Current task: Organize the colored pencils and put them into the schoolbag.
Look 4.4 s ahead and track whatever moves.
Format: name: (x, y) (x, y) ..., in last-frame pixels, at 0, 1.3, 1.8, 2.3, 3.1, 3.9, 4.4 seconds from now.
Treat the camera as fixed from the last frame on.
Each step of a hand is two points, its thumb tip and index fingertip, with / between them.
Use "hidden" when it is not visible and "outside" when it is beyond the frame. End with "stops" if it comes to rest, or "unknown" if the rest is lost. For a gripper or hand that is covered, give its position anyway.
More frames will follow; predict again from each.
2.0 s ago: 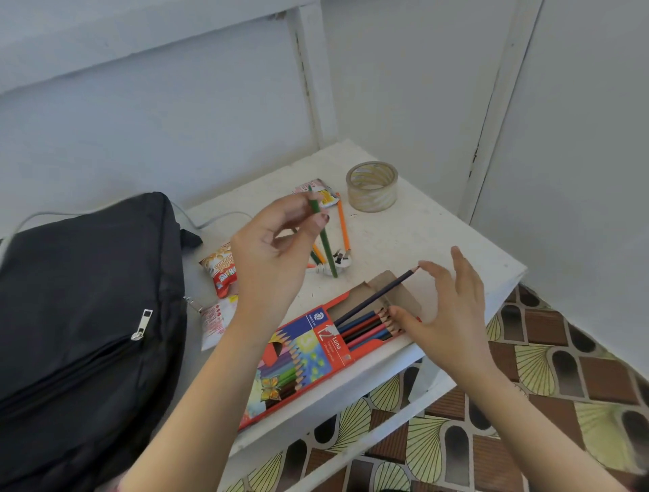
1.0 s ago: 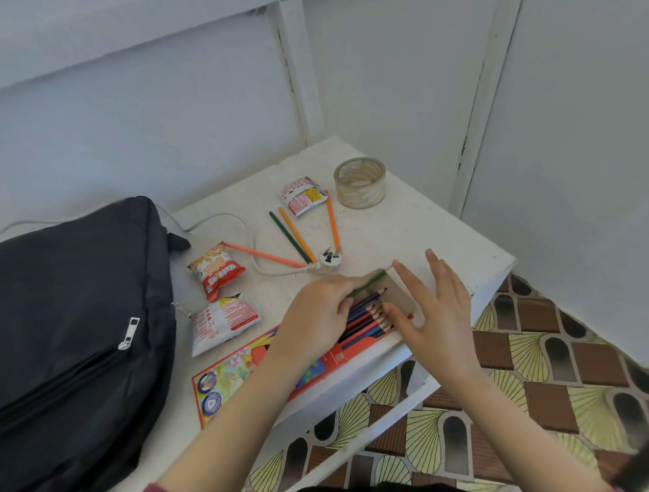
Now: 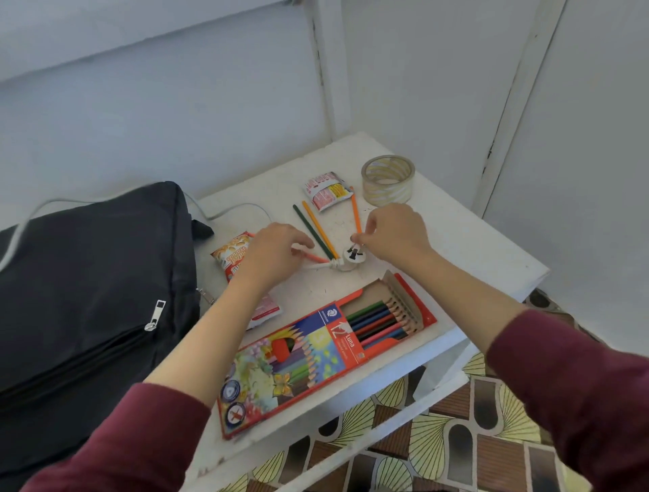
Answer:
salmon pink pencil: (305, 255) (332, 234) (380, 248) (395, 269) (359, 299) (352, 298) (352, 298)
orange pencil: (357, 217) (391, 275) (386, 286) (357, 303) stops
yellow pencil: (320, 229) (320, 229) (320, 229) (320, 229) (320, 229) (315, 228) (317, 202)
left hand: (299, 245)/(312, 243) (328, 231)/(329, 213) (381, 238)/(390, 219) (382, 279)/(398, 262) (345, 313)/(346, 310) (306, 239)/(315, 236) (305, 238)/(311, 235)
right hand: (351, 230)/(370, 234) (393, 271)/(430, 228) (405, 296)/(412, 275) (405, 296)/(417, 276) (396, 298)/(384, 287) (327, 247)/(349, 238) (336, 214)/(352, 223)

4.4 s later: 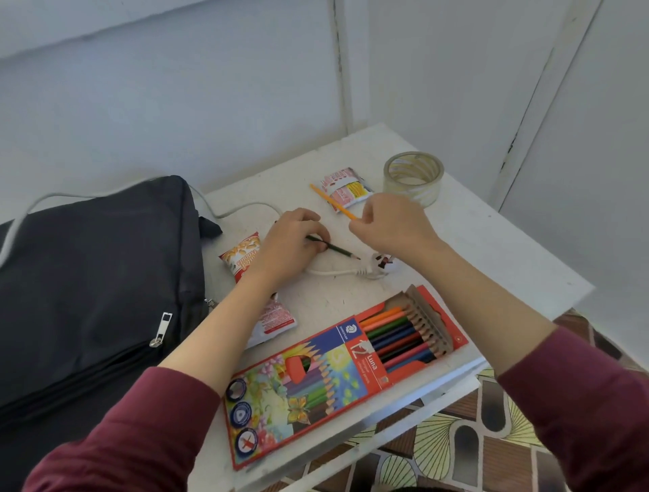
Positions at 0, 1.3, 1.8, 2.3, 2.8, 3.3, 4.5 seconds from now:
dark green pencil: (324, 243) (424, 274) (434, 280) (417, 309) (393, 329) (392, 339) (392, 339)
yellow pencil: (342, 208) (452, 326) (449, 329) (421, 339) (403, 357) (403, 359) (395, 366)
red colored pencil box: (333, 372) (333, 372) (333, 372) (333, 372) (333, 372) (316, 383) (314, 382)
left hand: (321, 241)/(327, 238) (411, 264)/(427, 258) (417, 286)/(433, 259) (399, 314)/(412, 296) (365, 355)/(363, 339) (403, 413)/(369, 320) (387, 393)/(369, 343)
right hand: (357, 218)/(375, 229) (481, 277)/(499, 259) (445, 307)/(495, 259) (432, 336)/(460, 297) (440, 338)/(429, 327) (442, 343)/(429, 330) (429, 346)/(418, 310)

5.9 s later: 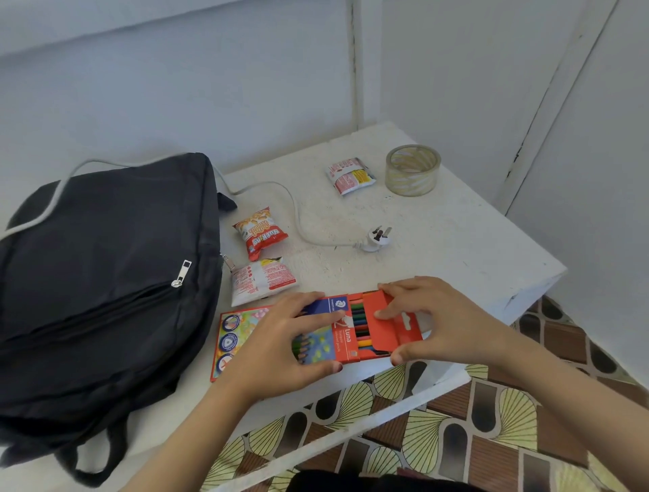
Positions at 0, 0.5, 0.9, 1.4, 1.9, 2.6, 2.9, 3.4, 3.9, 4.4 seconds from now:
red colored pencil box: (316, 335) (304, 336) (305, 336) (302, 335) (289, 339) (227, 374) (210, 370) (206, 370) (186, 363) (183, 363)
black backpack: (110, 296) (110, 296) (110, 296) (110, 296) (110, 296) outside outside outside outside outside
left hand: (344, 367)/(345, 310) (345, 368)/(344, 311) (313, 375)/(313, 314) (314, 370)/(314, 314) (300, 372)/(314, 314) (112, 378)/(145, 362) (52, 341)/(79, 343) (86, 327)/(88, 294) (70, 255)/(92, 201) (72, 237)/(68, 195)
right hand: (388, 363)/(369, 317) (362, 372)/(359, 318) (374, 366)/(352, 290) (359, 368)/(340, 295) (326, 388)/(320, 303) (253, 414)/(314, 349) (244, 394)/(304, 362) (243, 390)/(301, 370) (221, 384)/(285, 370) (220, 383)/(283, 371)

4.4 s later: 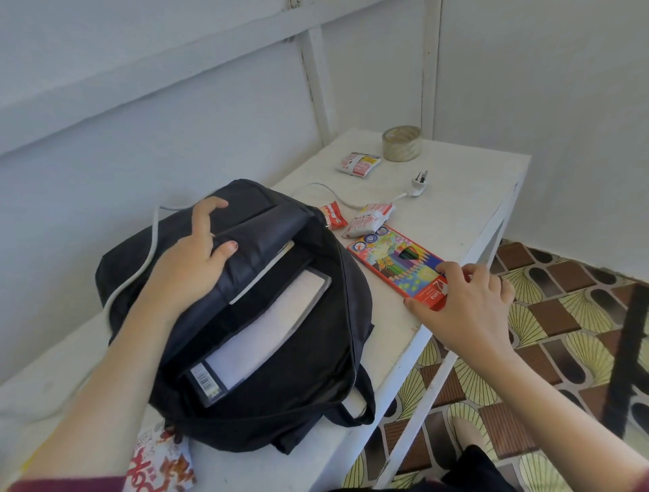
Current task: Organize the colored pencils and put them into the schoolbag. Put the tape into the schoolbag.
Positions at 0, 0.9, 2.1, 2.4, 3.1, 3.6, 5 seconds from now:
red colored pencil box: (402, 267) (386, 265) (276, 256) (280, 255) (266, 241) (264, 237) hidden
left hand: (233, 241)/(225, 203) (240, 275)/(253, 235) (207, 233)/(226, 203) (206, 233)/(225, 202) (203, 236)/(220, 204) (204, 235)/(221, 203) (433, 243)/(425, 231)
right hand: (407, 295)/(443, 265) (393, 283)/(407, 253) (265, 299)/(283, 245) (273, 339)/(298, 285) (254, 295)/(261, 246) (250, 285)/(254, 241) (426, 156)/(417, 134)

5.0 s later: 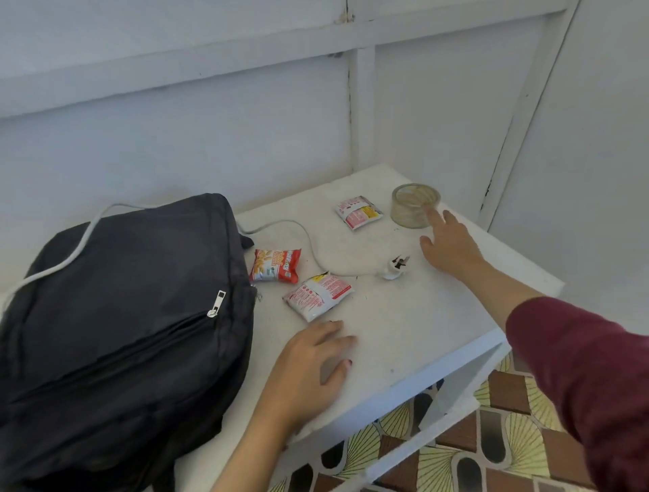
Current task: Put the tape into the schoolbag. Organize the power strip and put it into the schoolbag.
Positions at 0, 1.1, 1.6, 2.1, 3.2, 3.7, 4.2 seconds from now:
black backpack: (127, 330) (127, 330) (133, 340) (131, 343) (126, 344) (152, 327) (152, 327)
roll of clear tape: (415, 205) (341, 263) (264, 354) (150, 367) (100, 407) hidden hidden
left hand: (348, 360)/(359, 335) (256, 380)/(277, 369) (129, 385)/(157, 324) (79, 327)/(94, 288) (28, 437)/(38, 413) outside/(51, 469) outside
right hand: (425, 235)/(427, 204) (336, 297)/(356, 283) (260, 398)/(278, 386) (166, 411)/(176, 392) (164, 372)/(176, 333) (126, 411)/(109, 396) outside

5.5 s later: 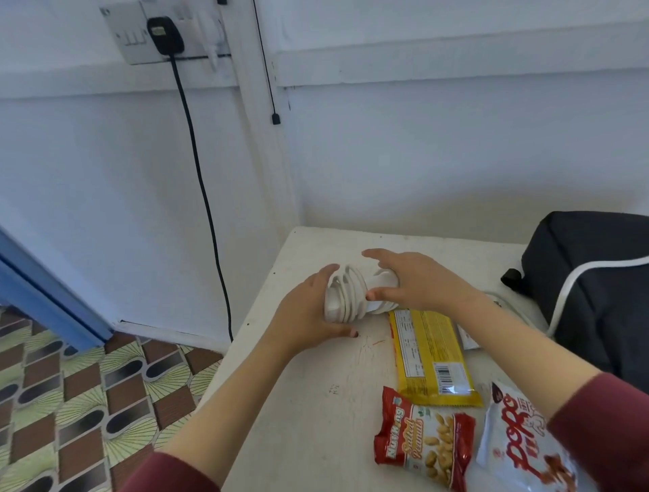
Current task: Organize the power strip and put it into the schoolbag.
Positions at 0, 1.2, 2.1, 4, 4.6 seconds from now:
white power strip with cord: (360, 294) (352, 264) (371, 269) (618, 278) outside
left hand: (358, 328)/(337, 259) (352, 305)/(328, 241) (380, 321)/(343, 252) (613, 300)/(541, 255) outside
right hand: (363, 293)/(359, 248) (400, 233)/(386, 249) (370, 277)/(391, 323) outside outside

